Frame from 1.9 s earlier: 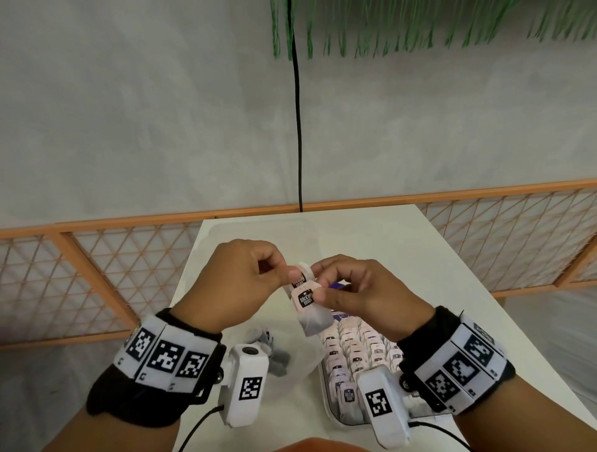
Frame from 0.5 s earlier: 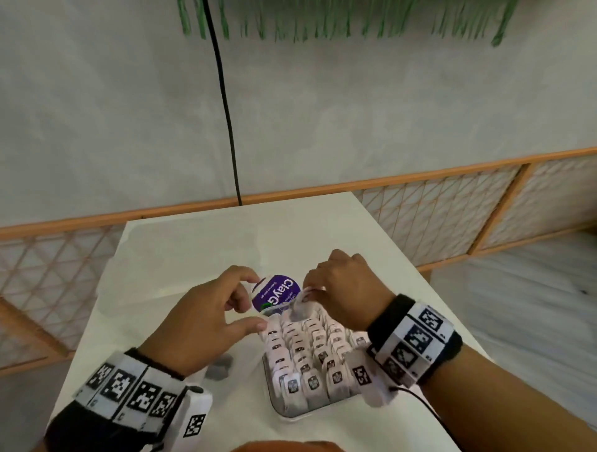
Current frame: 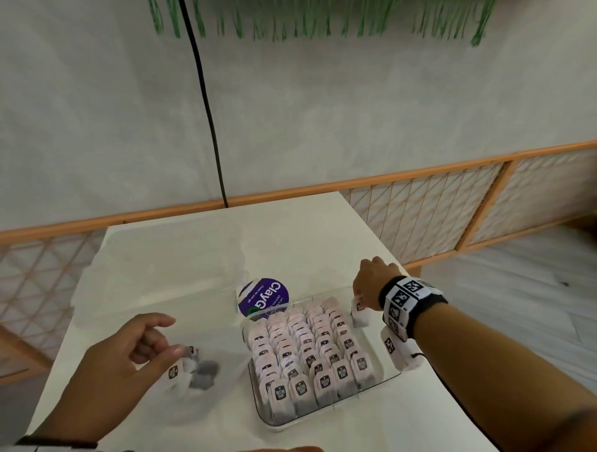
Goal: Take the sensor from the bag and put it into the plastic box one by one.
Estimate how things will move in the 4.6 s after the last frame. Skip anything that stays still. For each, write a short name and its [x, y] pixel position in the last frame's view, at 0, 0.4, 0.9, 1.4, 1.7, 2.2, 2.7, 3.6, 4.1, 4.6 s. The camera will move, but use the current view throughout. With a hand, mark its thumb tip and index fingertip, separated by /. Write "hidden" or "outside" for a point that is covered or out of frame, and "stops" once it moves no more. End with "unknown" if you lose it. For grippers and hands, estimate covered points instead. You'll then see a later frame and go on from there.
white sensor packets with pink tags: [359, 312] [352, 310] [346, 307] [346, 307] [346, 307] [346, 307] hidden hidden hidden hidden
white sensor packets with pink tags: hidden hidden hidden hidden hidden [184, 367] [184, 315] [196, 308] [198, 304] [185, 294]
left hand: [180, 357]/[180, 326] [173, 369]/[169, 335] [162, 377]/[166, 362] [174, 387]/[179, 351] [198, 401]/[177, 382] [182, 354]/[184, 355] [173, 316]/[174, 307] [178, 317]/[181, 277] [175, 280]/[171, 290] [166, 275]/[164, 274]
right hand: [359, 296]/[358, 288] [353, 295]/[351, 291] [337, 278]/[334, 272] [225, 393]/[212, 371] [233, 364]/[242, 353] [227, 357]/[238, 348] [189, 324]/[201, 305] [199, 302]/[182, 285] [194, 296]/[212, 306] [197, 287]/[207, 291]

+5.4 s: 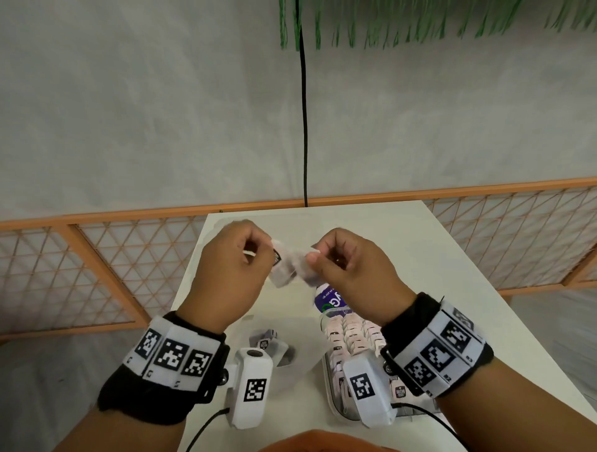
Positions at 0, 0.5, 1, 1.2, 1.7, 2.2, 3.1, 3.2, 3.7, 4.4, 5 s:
white sensor packets with pink tags: [291, 266] [293, 263] [303, 278] [303, 280] [307, 284] [334, 315] [442, 336] [441, 335] [435, 332] stops
left hand: [270, 244]/[272, 253] [282, 246]/[282, 244] [290, 249]/[286, 237] [290, 246]/[290, 229] [310, 275]/[295, 219] [330, 314]/[321, 239] [270, 346]/[274, 313] [267, 346]/[271, 313] [255, 347]/[261, 341] [274, 357]/[274, 361] [277, 320]/[277, 328]
right hand: [306, 254]/[318, 264] [303, 266]/[299, 271] [303, 271]/[314, 272] [305, 270]/[316, 273] [306, 271]/[318, 277] [343, 306]/[341, 302] [446, 320]/[444, 308] [442, 315]/[442, 304] [417, 298]/[416, 292] [344, 377]/[339, 366] [288, 330]/[286, 316]

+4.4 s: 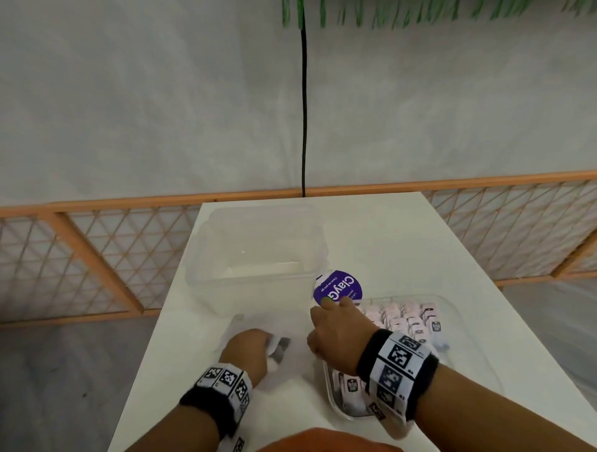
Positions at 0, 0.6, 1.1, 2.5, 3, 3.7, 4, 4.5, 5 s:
white sensor packet with pink tag: hidden [287, 334] [304, 318] [318, 316] [318, 317] [408, 307] [462, 331] [445, 343] [444, 347]
white sensor packet with pink tag: hidden hidden [268, 336] [294, 294] [312, 307] [409, 304] [461, 328] [442, 339] [442, 341]
left hand: [272, 351]/[273, 356] [276, 316]/[277, 323] [261, 342]/[270, 341] [286, 287]/[291, 237] [306, 285]/[305, 228] [291, 326]/[297, 309] [254, 344]/[258, 335] [250, 346]/[255, 338] [238, 374]/[252, 353]
right hand: [344, 373]/[340, 361] [288, 326]/[285, 311] [308, 308]/[308, 310] [315, 300]/[324, 302] [310, 293]/[325, 294] [405, 294]/[402, 288] [460, 324]/[458, 315] [446, 340]/[444, 327] [443, 325]/[441, 314]

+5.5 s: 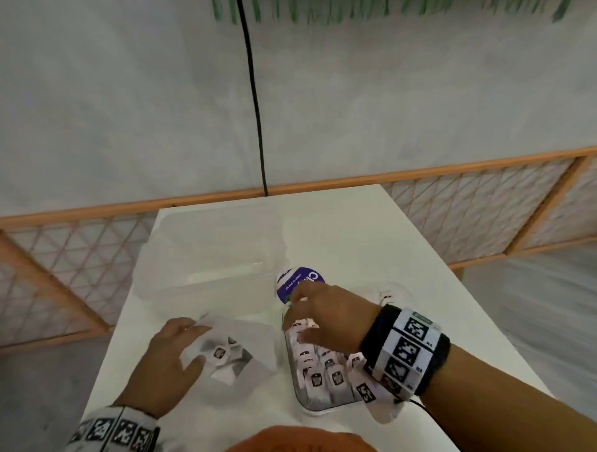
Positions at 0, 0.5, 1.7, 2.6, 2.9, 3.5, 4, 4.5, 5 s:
white sensor packets with pink tags: [221, 356] [236, 359] [244, 345] [243, 292] [243, 295] [256, 288] [374, 298] [422, 346] [412, 346]
translucent plastic bag: [235, 359] [242, 362] [245, 368] stops
left hand: [203, 363]/[216, 335] [223, 386]/[235, 358] [251, 348]/[245, 346] [215, 251]/[252, 244] [225, 249]/[265, 236] [256, 285]/[248, 231] [246, 330]/[254, 304] [217, 357]/[225, 327] [210, 366]/[219, 335]
right hand: [302, 337]/[286, 325] [301, 375]/[306, 370] [255, 334]/[259, 321] [263, 285]/[266, 286] [243, 282]/[251, 282] [255, 282]/[256, 259] [369, 285]/[366, 280] [418, 338]/[413, 328] [406, 331]/[410, 313]

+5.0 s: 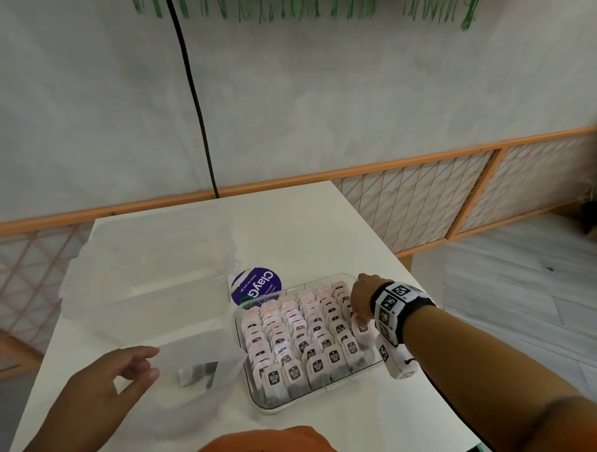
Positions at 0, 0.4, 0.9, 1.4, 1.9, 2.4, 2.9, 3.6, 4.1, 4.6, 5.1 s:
white sensor packet with pink tag: hidden hidden hidden [195, 368] [212, 362] [223, 362] [225, 355] [188, 327] [197, 323] [348, 300] [371, 343]
white sensor packet with pink tag: hidden hidden hidden hidden hidden hidden [198, 356] [182, 320] [198, 316] [348, 297] [369, 340]
left hand: [156, 382]/[163, 348] [157, 391]/[143, 406] [188, 364]/[196, 348] [204, 371]/[197, 379] [211, 360]/[211, 363] [219, 387]/[223, 375] [201, 351]/[186, 362] [176, 297]/[175, 251] [200, 312]/[191, 249] [194, 363]/[201, 342] [182, 374]/[192, 351]
right hand: [357, 318]/[360, 300] [335, 296]/[332, 287] [232, 366]/[229, 348] [250, 382]/[262, 364] [222, 364]/[227, 360] [245, 369]/[253, 361] [234, 343]/[250, 352] [187, 305]/[198, 301] [193, 316]/[194, 286] [349, 288]/[355, 290] [370, 334]/[372, 331]

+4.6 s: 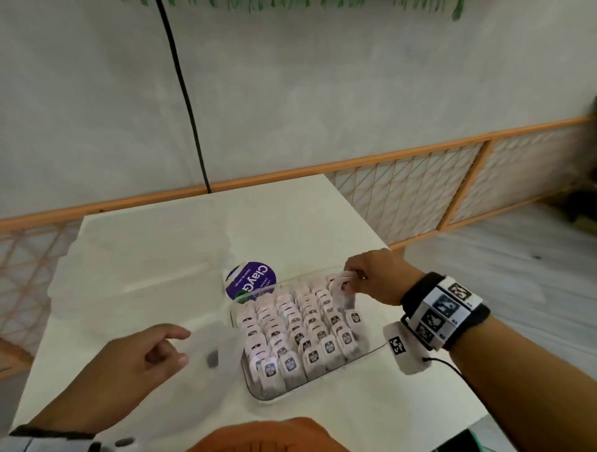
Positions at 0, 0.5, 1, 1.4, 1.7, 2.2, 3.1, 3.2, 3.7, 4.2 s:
white sensor packet with pink tag: [342, 291] [366, 333] [362, 332] [361, 326] stops
white sensor packet with pink tag: [342, 288] [364, 329] [360, 328] [361, 327] hidden hidden hidden hidden hidden hidden
white sensor packet with pink tag: [214, 359] [214, 359] [214, 359] [214, 359] [211, 356] [205, 350] [194, 339] [191, 340] [173, 324] [229, 321]
translucent plastic bag: [196, 373] [196, 373] [196, 373] [196, 373] [186, 358] [190, 361] [178, 349] [174, 346] [178, 351] hidden
left hand: [189, 358]/[196, 337] [178, 369]/[186, 346] [179, 376]/[188, 353] [186, 384]/[199, 376] [201, 351]/[207, 342] [227, 341]/[216, 348] [192, 340]/[180, 356] [189, 340]/[175, 355] [170, 315]/[168, 318] [222, 312]/[220, 321]
right hand: [343, 279]/[349, 281] [364, 324]/[366, 321] [356, 327]/[354, 312] [359, 319]/[346, 308] [328, 313]/[327, 306] [252, 343]/[219, 319] [240, 333]/[248, 336] [236, 336]/[242, 329] [237, 334]/[240, 331] [231, 341]/[234, 298]

